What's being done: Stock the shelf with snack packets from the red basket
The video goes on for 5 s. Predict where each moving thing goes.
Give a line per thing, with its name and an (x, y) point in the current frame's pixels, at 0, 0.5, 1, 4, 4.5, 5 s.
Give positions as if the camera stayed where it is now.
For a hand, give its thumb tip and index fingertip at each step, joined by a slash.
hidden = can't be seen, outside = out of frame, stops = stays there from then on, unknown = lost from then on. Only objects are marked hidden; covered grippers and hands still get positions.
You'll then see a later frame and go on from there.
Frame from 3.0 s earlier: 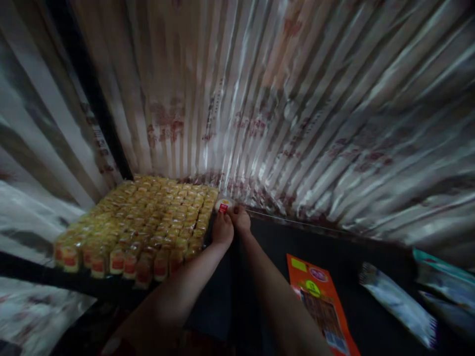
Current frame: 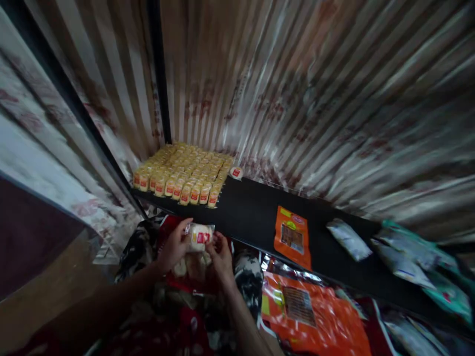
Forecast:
round white snack packet with red label: (200, 236) (228, 225) (241, 185) (236, 175) stops
round white snack packet with red label: hidden hidden hidden hidden (199, 248) (211, 242)
left hand: (189, 236)/(192, 222) (227, 215)/(242, 207) (240, 195)/(242, 189) unknown
right hand: (207, 243)/(212, 234) (233, 230)/(231, 223) (243, 190)/(242, 192) unknown

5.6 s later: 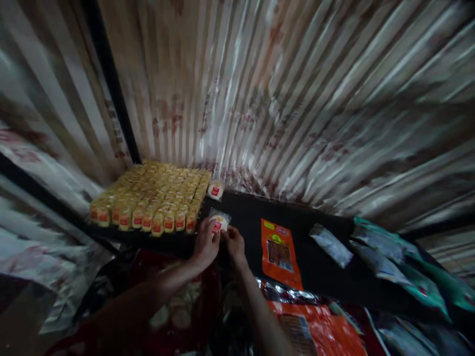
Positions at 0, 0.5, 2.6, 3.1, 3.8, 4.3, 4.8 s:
round white snack packet with red label: (217, 222) (215, 195) stops
round white snack packet with red label: hidden hidden hidden hidden (182, 295) (214, 243) (216, 204)
left hand: (214, 233)/(215, 220) (217, 206)/(217, 201) unknown
right hand: (223, 230)/(224, 227) (221, 200)/(221, 197) (189, 278)/(183, 283) unknown

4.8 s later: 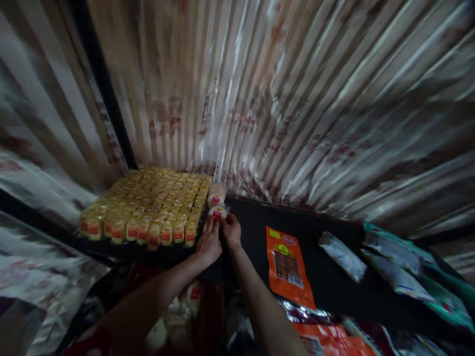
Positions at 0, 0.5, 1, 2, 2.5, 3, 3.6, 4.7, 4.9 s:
round white snack packet with red label: (217, 213) (215, 205) stops
round white snack packet with red label: hidden hidden hidden hidden hidden (175, 326) (191, 304) (222, 234) (220, 227)
left hand: (216, 241)/(217, 221) (218, 223)/(217, 212) (219, 220)/(216, 210) (189, 313)/(198, 295) unknown
right hand: (222, 217)/(222, 213) (220, 209)/(222, 205) (220, 206)/(223, 203) (194, 294)/(189, 286) unknown

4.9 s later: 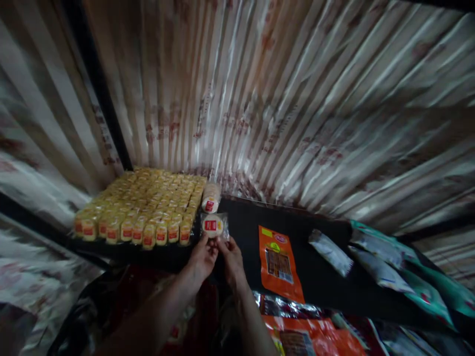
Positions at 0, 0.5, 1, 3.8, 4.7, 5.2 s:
round white snack packet with red label: (214, 225) (211, 213) (209, 209) stops
round white snack packet with red label: hidden hidden hidden (179, 299) (207, 250) (207, 220)
left hand: (208, 234)/(210, 236) (214, 235)/(215, 231) (212, 226)/(212, 216) (175, 310)/(177, 294) (193, 267)/(197, 244) (205, 247)/(209, 228)
right hand: (219, 237)/(220, 234) (219, 213)/(218, 211) (218, 209)/(217, 206) unknown

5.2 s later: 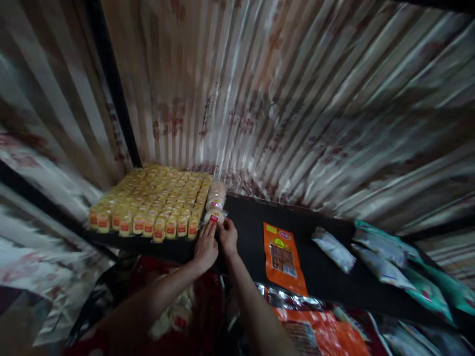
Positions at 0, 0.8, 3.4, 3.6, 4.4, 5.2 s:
round white snack packet with red label: hidden hidden (179, 310) (179, 309) (214, 257) (212, 217)
right hand: (220, 221)/(220, 219) (222, 214)/(223, 212) (184, 299)/(183, 298) (186, 293)/(185, 294) (217, 262)/(214, 260) (218, 222)/(219, 218)

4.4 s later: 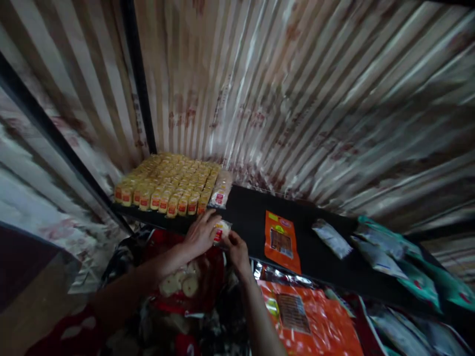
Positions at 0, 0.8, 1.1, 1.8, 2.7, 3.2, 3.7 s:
round white snack packet with red label: (220, 232) (219, 202) stops
left hand: (213, 229)/(221, 220) (217, 224)/(220, 210) (217, 221)/(219, 208) (219, 217)/(221, 206) unknown
right hand: (222, 234)/(220, 234) (224, 206)/(225, 203) (225, 203)/(227, 201) (226, 201)/(227, 198) unknown

